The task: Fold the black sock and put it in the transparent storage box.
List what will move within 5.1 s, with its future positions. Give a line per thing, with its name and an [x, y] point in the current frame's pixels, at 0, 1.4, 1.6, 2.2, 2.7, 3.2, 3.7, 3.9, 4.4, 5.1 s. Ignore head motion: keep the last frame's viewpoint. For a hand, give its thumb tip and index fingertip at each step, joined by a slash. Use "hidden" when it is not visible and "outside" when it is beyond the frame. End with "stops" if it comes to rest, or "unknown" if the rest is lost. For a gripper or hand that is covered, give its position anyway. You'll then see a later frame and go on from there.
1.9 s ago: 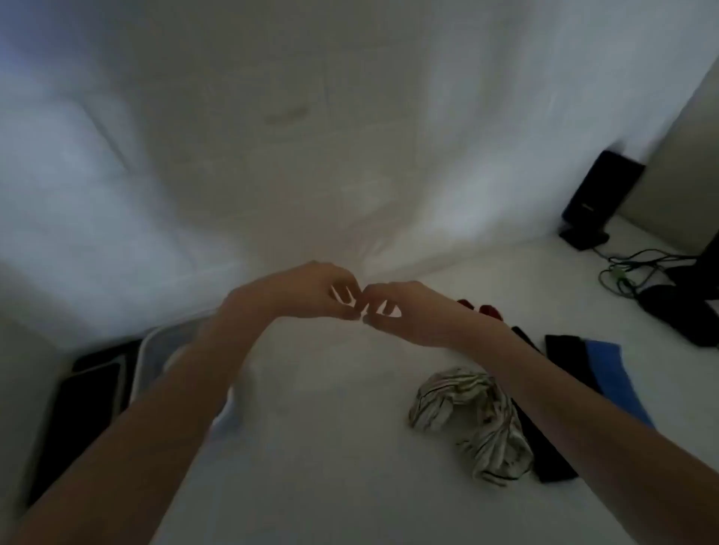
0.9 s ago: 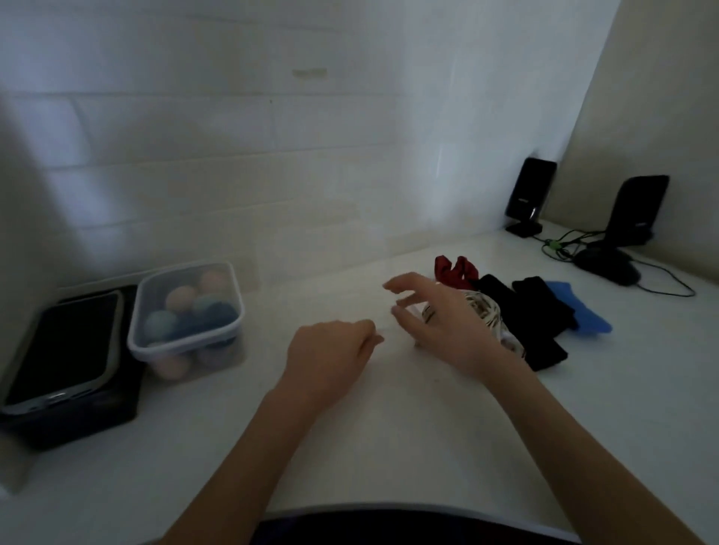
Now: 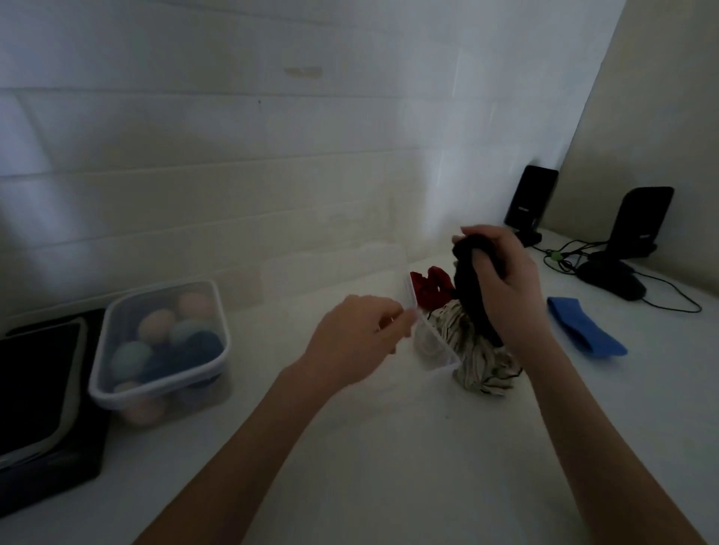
black sock: [474, 287] [371, 250] [358, 284] [353, 283] [357, 296] [307, 382] [305, 385] [308, 388] [318, 395] [320, 394]
left hand: [420, 304]/[407, 330] [343, 263]/[326, 290] [331, 252]/[356, 276] [356, 300]/[372, 282] [350, 310]/[372, 301] [290, 365]/[293, 363] [300, 360]/[310, 349] [309, 362]/[310, 352] [322, 363]/[320, 363] [343, 375]/[325, 362]
right hand: [480, 250]/[463, 231] [369, 267]/[377, 252] [353, 297]/[348, 276] [355, 266]/[349, 263] [358, 274]/[368, 257] [306, 365]/[325, 355] [307, 393]/[300, 370] [302, 392]/[304, 375] [316, 386]/[330, 362] [363, 324]/[356, 308]

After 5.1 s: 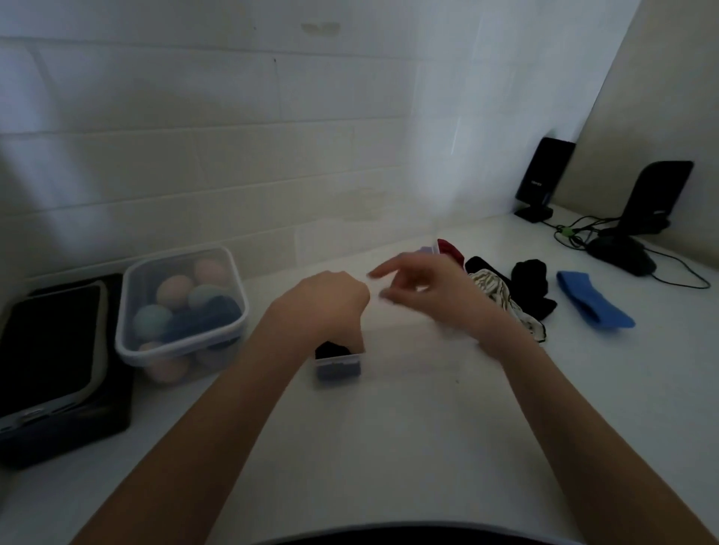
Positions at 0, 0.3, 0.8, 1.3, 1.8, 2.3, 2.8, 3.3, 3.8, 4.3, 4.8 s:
black sock: [337, 357] [338, 357] [340, 358] [340, 356] [342, 341] stops
black sock: [529, 280] [529, 280] [522, 278] [487, 217] [390, 263] [381, 262] [377, 257] [405, 257] [415, 269] [411, 264] [402, 279]
left hand: [357, 341]/[341, 328] [350, 355]/[340, 325] [354, 351]/[343, 322] [358, 350]/[348, 321] [384, 237]/[402, 245] [379, 238]/[395, 230] [377, 238]/[396, 233] [399, 274]/[414, 259] [411, 288]/[429, 272] [412, 282]/[436, 268] [376, 280]/[382, 271]
right hand: [378, 292]/[371, 276] [539, 271]/[543, 253] [538, 272]/[539, 269] [490, 216]/[488, 212] [393, 253]/[404, 267] [384, 267]/[402, 256] [392, 295]/[376, 267] [409, 245]/[405, 248] [407, 251]/[401, 238] [404, 243]/[413, 238] [395, 260]/[410, 244]

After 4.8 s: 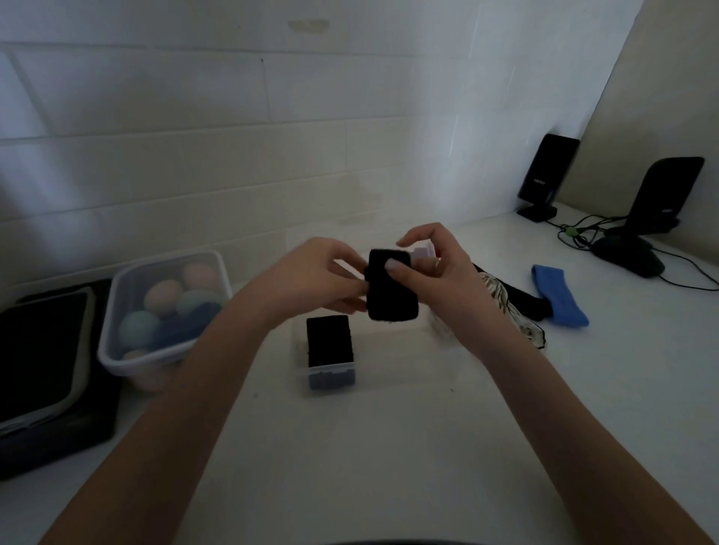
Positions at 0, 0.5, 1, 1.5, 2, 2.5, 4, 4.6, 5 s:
black sock: [330, 348] [327, 358] [321, 365] stops
black sock: [392, 285] [370, 339] [358, 345] [354, 347] [360, 351] stops
black sock: [512, 296] [512, 296] [512, 296] [512, 296] [512, 296] [512, 296] [430, 227] [364, 270] [389, 260]
left hand: [367, 286]/[373, 276] [337, 356]/[349, 329] [343, 345]/[347, 330] [343, 343]/[340, 346] [344, 332]/[339, 341] [349, 329]/[352, 322] [422, 241]/[424, 252] [373, 250]/[385, 256] [390, 276]/[408, 263]
right hand: [386, 265]/[401, 249] [364, 321]/[380, 314] [365, 349]/[354, 330] [360, 344]/[345, 340] [355, 350]/[349, 342] [369, 318]/[356, 313] [419, 248]/[417, 207] [384, 307]/[361, 260] [389, 259]/[398, 262]

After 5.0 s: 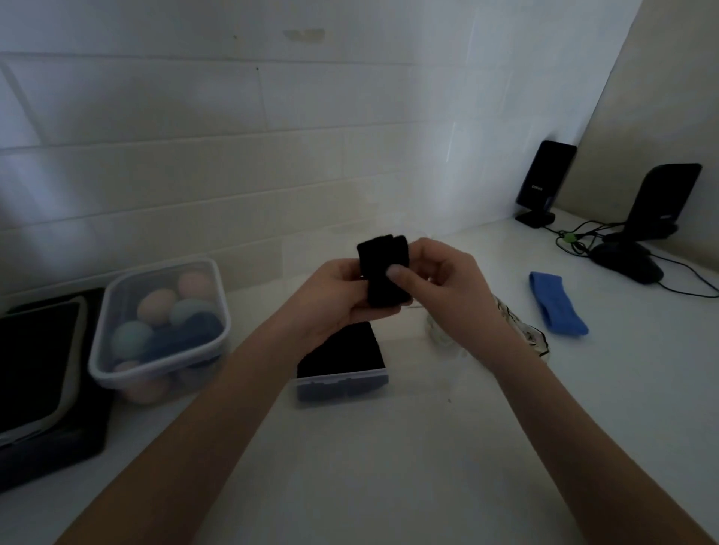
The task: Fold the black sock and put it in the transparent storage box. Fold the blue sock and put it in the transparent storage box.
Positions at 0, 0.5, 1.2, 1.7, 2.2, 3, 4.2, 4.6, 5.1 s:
black sock: [384, 270] [393, 283] [393, 348] [384, 350] [383, 362] [376, 366] [379, 366] [385, 363] [385, 363]
blue sock: [556, 303] [556, 303] [556, 303] [556, 303] [556, 303] [556, 303] [556, 303] [543, 299] [527, 293]
left hand: [387, 285]/[404, 272] [393, 294]/[410, 293] [363, 360]/[373, 331] [368, 363]/[373, 334] [334, 364]/[346, 350] [310, 366]/[323, 360] [311, 325]/[342, 312] [349, 333]/[371, 331] [376, 322]/[388, 325]
right hand: [384, 269]/[394, 272] [395, 263]/[400, 257] [390, 335]/[396, 331] [381, 358]/[376, 328] [375, 368]/[368, 341] [371, 372]/[353, 355] [373, 344]/[372, 332] [521, 247]/[507, 228] [523, 303]/[519, 283]

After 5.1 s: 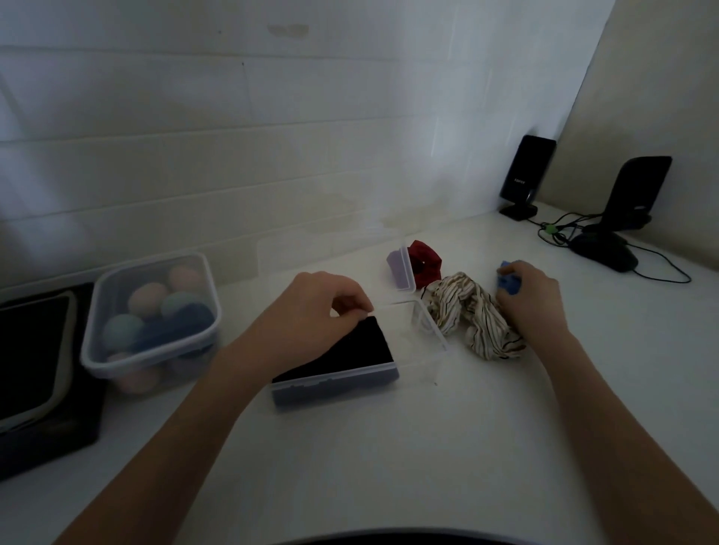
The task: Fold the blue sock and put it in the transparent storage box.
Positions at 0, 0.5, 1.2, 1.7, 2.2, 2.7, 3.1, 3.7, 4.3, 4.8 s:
blue sock: [509, 281] [382, 273] [390, 283] [405, 284] [407, 333] [402, 347] stops
left hand: [364, 309]/[375, 312] [379, 244]/[396, 264] [384, 292]/[400, 276] [397, 281]/[394, 285] [365, 337]/[368, 317] [366, 355]/[381, 329] [349, 361]/[379, 327] [332, 370]/[366, 330] [302, 365]/[338, 324] [312, 358]/[343, 340]
right hand: [505, 290]/[502, 272] [383, 309]/[378, 270] [394, 268]/[391, 264] [409, 268]/[415, 257] [400, 304]/[414, 299] [391, 321]/[404, 317] [404, 345]/[382, 322] [402, 346]/[381, 318] [386, 329]/[364, 316] [372, 354]/[344, 336]

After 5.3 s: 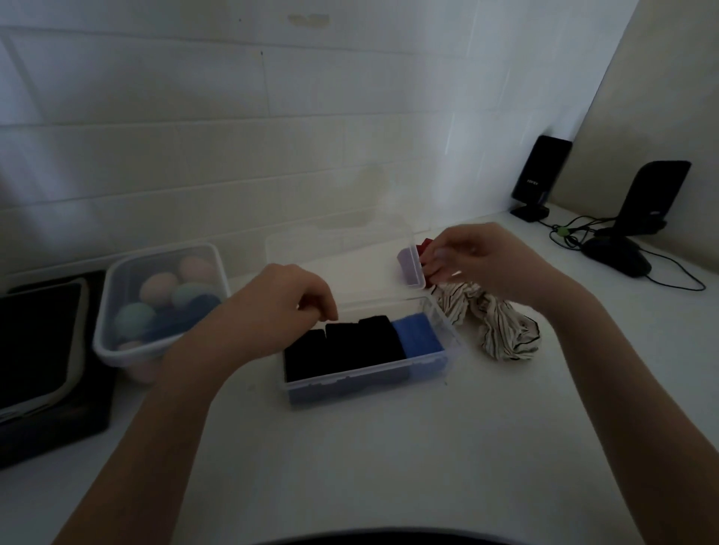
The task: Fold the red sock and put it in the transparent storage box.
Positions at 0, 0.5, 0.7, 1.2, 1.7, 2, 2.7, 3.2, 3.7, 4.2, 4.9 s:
red sock: [428, 254] [427, 265] [426, 248] [385, 296] [355, 292] [338, 260] [346, 265] [347, 280] [329, 304] [321, 296] [328, 349]
left hand: [306, 304]/[336, 315] [317, 312]/[346, 321] [323, 310]/[353, 313] [396, 293]/[362, 235] [334, 276]/[357, 269] [306, 251]/[323, 216] [347, 261]/[344, 229] [349, 309]/[363, 255] [317, 307]/[332, 282] [331, 312]/[330, 271] [330, 359]/[332, 320]
right hand: [435, 255]/[421, 262] [421, 279]/[425, 275] [423, 265]/[442, 267] [387, 229]/[408, 262] [356, 253]/[373, 257] [344, 274]/[354, 247] [344, 273]/[342, 250] [357, 269]/[356, 250] [341, 300]/[330, 264] [346, 279]/[341, 266] [340, 359]/[317, 332]

